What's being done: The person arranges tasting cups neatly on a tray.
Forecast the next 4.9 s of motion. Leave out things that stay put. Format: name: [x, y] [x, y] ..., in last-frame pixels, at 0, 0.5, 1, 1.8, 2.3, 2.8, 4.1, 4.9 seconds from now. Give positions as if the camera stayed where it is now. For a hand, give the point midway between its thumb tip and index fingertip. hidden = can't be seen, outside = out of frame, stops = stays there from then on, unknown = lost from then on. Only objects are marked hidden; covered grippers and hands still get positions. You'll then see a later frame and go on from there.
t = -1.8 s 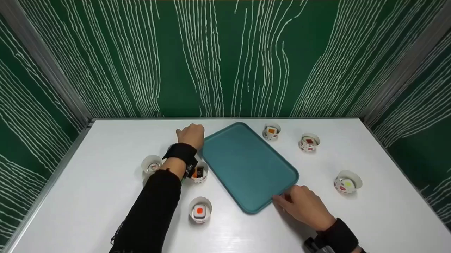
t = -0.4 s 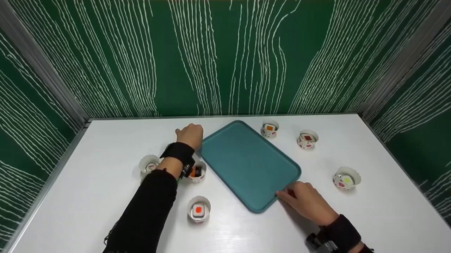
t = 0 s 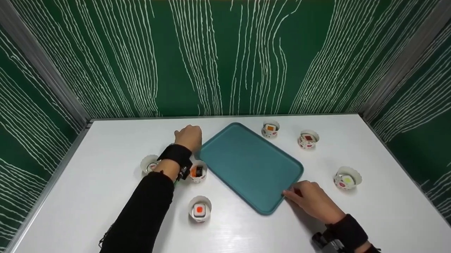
teal plastic tray: [250, 167] [251, 169] [250, 171] [248, 171] [246, 171] [245, 169] [245, 178] [246, 183]
paper cup with orange and black sushi: [197, 171] [197, 171] [194, 177] [190, 185] [187, 191] [186, 194] [181, 208] [180, 215]
paper cup with red-dotted white square sushi: [199, 209] [199, 209] [199, 209] [199, 209] [199, 209] [200, 210] [200, 219] [199, 226]
left hand: [208, 140] [204, 149] [205, 157] [203, 163] [202, 173] [205, 180] [201, 197] [202, 204]
right hand: [298, 195] [302, 195] [305, 193] [305, 185] [303, 178] [298, 171] [301, 179] [301, 183]

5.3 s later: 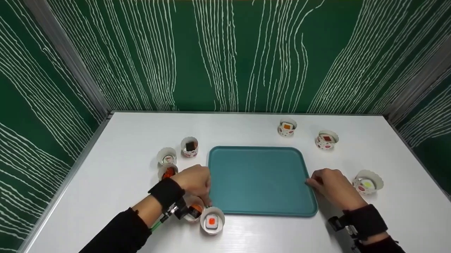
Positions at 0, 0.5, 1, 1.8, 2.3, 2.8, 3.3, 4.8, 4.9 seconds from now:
left hand: [215, 199] [215, 200] [214, 199] [208, 158] [198, 135] [201, 140] [203, 144] [208, 145] [210, 146]
right hand: [317, 184] [316, 184] [316, 185] [313, 172] [297, 170] [290, 175] [291, 176] [295, 175] [295, 175]

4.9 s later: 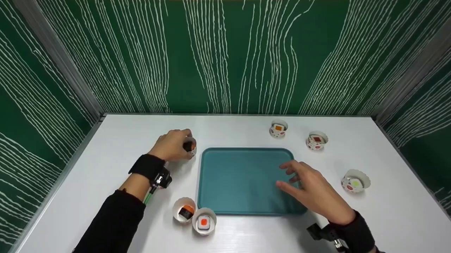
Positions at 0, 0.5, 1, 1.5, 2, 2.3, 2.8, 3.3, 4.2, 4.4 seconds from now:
paper cup with dark seaweed-wrapped sushi: [188, 146] [197, 152] [217, 164] [234, 175] [239, 178] [240, 178] [240, 180] [242, 183] [245, 189] [246, 189]
left hand: [202, 147] [211, 154] [230, 166] [249, 176] [254, 178] [253, 176] [247, 178] [245, 182] [247, 188] [247, 190]
right hand: [285, 175] [285, 173] [275, 171] [257, 175] [254, 178] [254, 179] [253, 181] [251, 182] [250, 188] [252, 189]

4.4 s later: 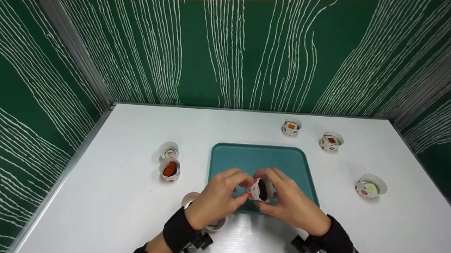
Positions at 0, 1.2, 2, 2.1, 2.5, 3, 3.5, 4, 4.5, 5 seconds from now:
paper cup with dark seaweed-wrapped sushi: [261, 189] [258, 190] [244, 165] [241, 161] [231, 151] [227, 148] stops
left hand: [260, 189] [237, 185] [216, 179] [214, 179] [214, 180] [217, 182] [219, 184] [220, 185] [220, 183] [212, 176]
right hand: [264, 189] [262, 189] [251, 164] [247, 160] [237, 149] [232, 146] [229, 145] [227, 145] [233, 144] [245, 144]

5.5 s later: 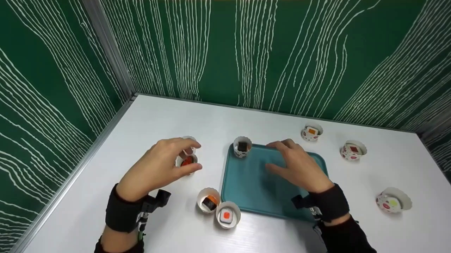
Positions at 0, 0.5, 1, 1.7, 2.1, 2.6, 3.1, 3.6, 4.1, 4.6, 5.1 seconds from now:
paper cup with pink-centred round sushi: [187, 145] [187, 145] [187, 145] [187, 145] [187, 145] [190, 145] [191, 141] [200, 138] [217, 141] [236, 149] [252, 158]
left hand: [210, 158] [202, 150] [197, 139] [201, 135] [204, 140] [204, 145] [206, 140] [215, 140] [231, 143] [246, 148] [264, 156]
right hand: [276, 154] [281, 167] [289, 170] [294, 170] [297, 170] [297, 170] [298, 170] [298, 170] [298, 169] [298, 167] [297, 165]

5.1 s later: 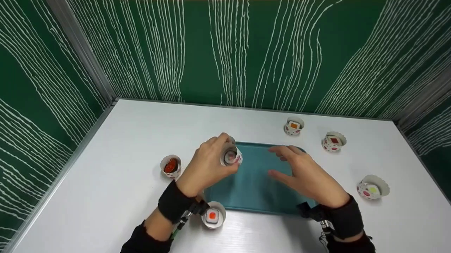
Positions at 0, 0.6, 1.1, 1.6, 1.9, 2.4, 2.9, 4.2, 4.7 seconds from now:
paper cup with pink-centred round sushi: [231, 156] [243, 165] [248, 167] [249, 169] [250, 169] [250, 167] [254, 167] [264, 169] [265, 170]
left hand: [245, 153] [256, 162] [261, 166] [262, 168] [261, 168] [256, 164] [255, 163] [263, 168] [265, 171]
right hand: [277, 160] [273, 160] [268, 163] [265, 167] [264, 167] [265, 166] [264, 166] [266, 169] [266, 171]

